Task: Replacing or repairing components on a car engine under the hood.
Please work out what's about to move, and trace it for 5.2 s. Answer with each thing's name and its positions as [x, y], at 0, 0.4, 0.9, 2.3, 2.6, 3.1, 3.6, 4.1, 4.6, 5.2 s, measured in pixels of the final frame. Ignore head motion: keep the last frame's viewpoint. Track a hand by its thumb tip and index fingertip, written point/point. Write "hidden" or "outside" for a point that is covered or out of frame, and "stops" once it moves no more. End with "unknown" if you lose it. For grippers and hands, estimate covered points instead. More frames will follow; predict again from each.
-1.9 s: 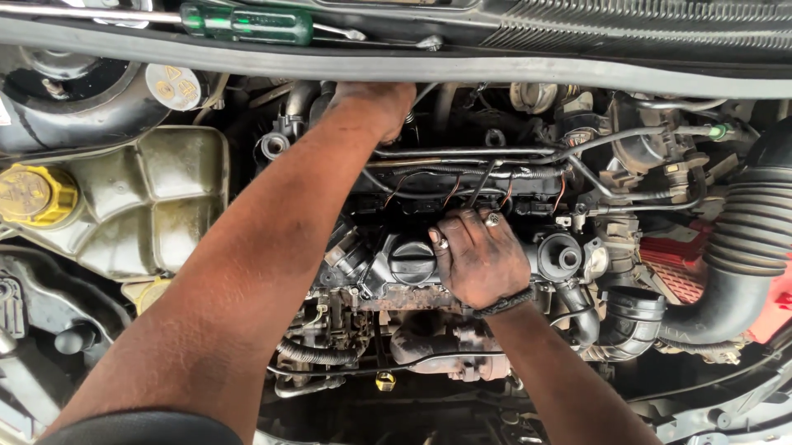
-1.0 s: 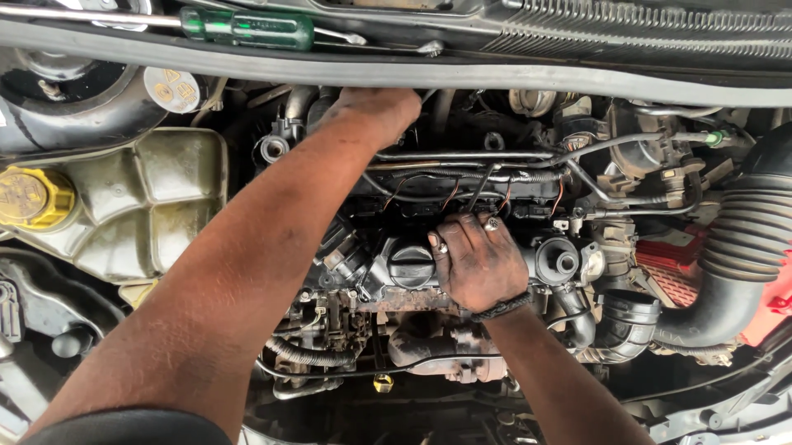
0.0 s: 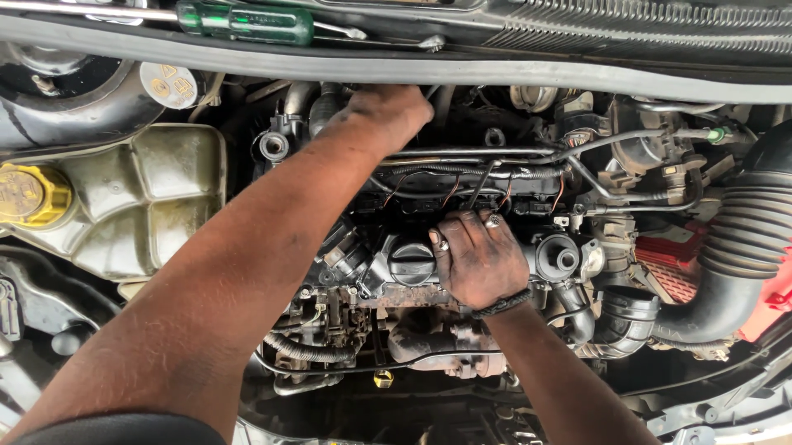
left hand: [418, 110]/[409, 109] [392, 136]/[396, 132] [397, 131]/[400, 123] [403, 128]/[403, 114] [398, 132]/[401, 124] [398, 136]/[404, 116] [387, 141]/[392, 122] [368, 181]/[372, 165] [365, 189]/[369, 173] [372, 179]/[375, 163]

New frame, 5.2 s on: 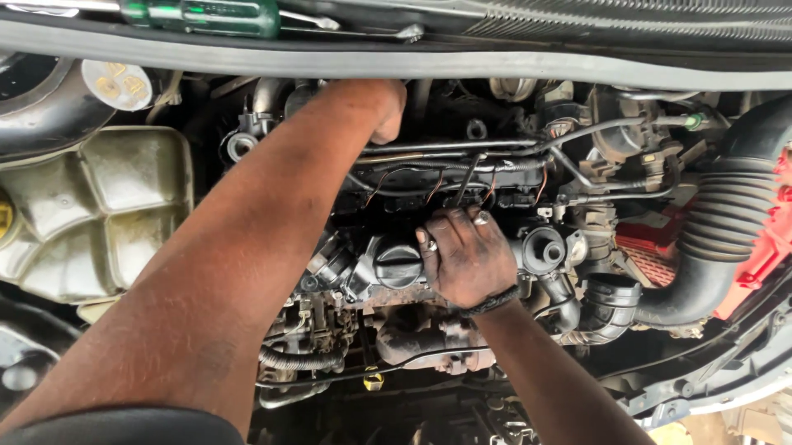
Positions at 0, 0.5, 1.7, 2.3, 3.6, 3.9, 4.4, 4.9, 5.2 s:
dark L-shaped hex key: [467, 180] [467, 180] [469, 177] [467, 179] [468, 178] [465, 181] [466, 177] [487, 176] [489, 169]
left hand: [348, 172]/[350, 156] [346, 168]/[348, 153] [389, 71]/[390, 59] [378, 73]/[379, 63] [388, 70]/[385, 68] [394, 118]/[406, 104] [398, 163]/[414, 136] [302, 435]/[265, 417] [311, 408]/[269, 401]
right hand: [425, 229]/[433, 224] [426, 231]/[432, 223] [425, 227]/[432, 223] [428, 228]/[434, 224] [427, 228]/[434, 224] [430, 228]/[435, 223] [426, 228]/[432, 221] [432, 228]/[442, 223] [435, 222]/[444, 210]

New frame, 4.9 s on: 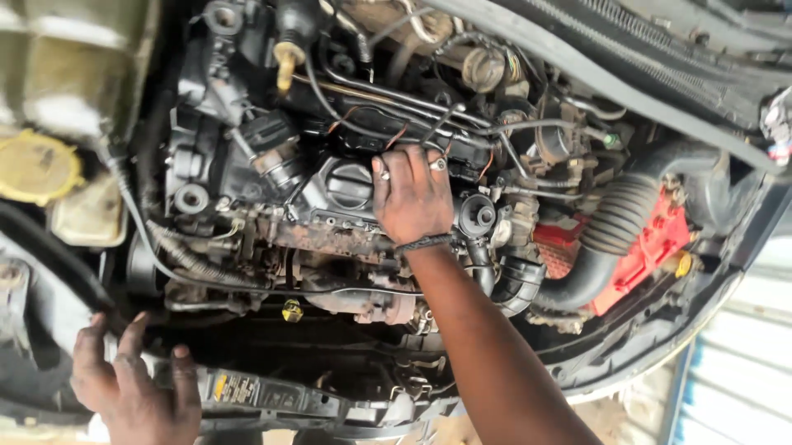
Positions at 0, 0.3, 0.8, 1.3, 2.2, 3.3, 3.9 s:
dark L-shaped hex key: [438, 125] [440, 122] [539, 127] hidden hidden hidden hidden
left hand: [182, 348]/[144, 315] [199, 329]/[151, 311] [220, 329]/[205, 324] [212, 321]/[197, 320] [207, 338]/[196, 329] [205, 331]/[191, 328] [211, 326]/[201, 327]
right hand: [377, 162]/[387, 160] [380, 161]/[391, 153] [576, 110]/[576, 93] outside outside [545, 260]/[579, 259] [543, 253]/[577, 252]

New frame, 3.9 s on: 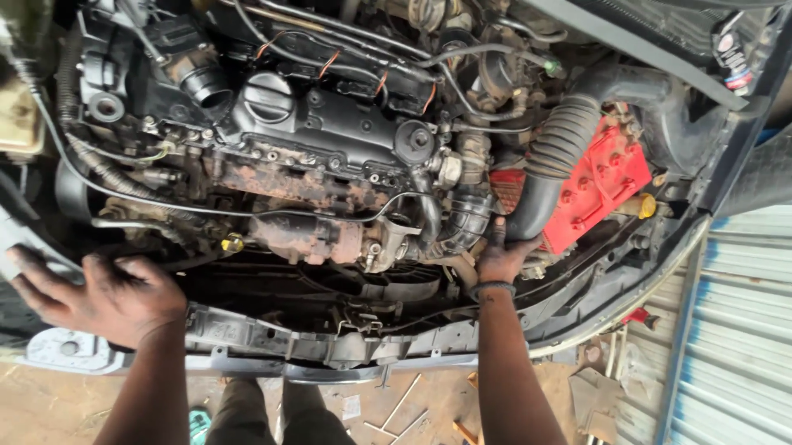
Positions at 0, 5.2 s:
left hand: [124, 268]/[117, 271] [67, 443]/[71, 438]
right hand: [500, 220]/[538, 220] outside

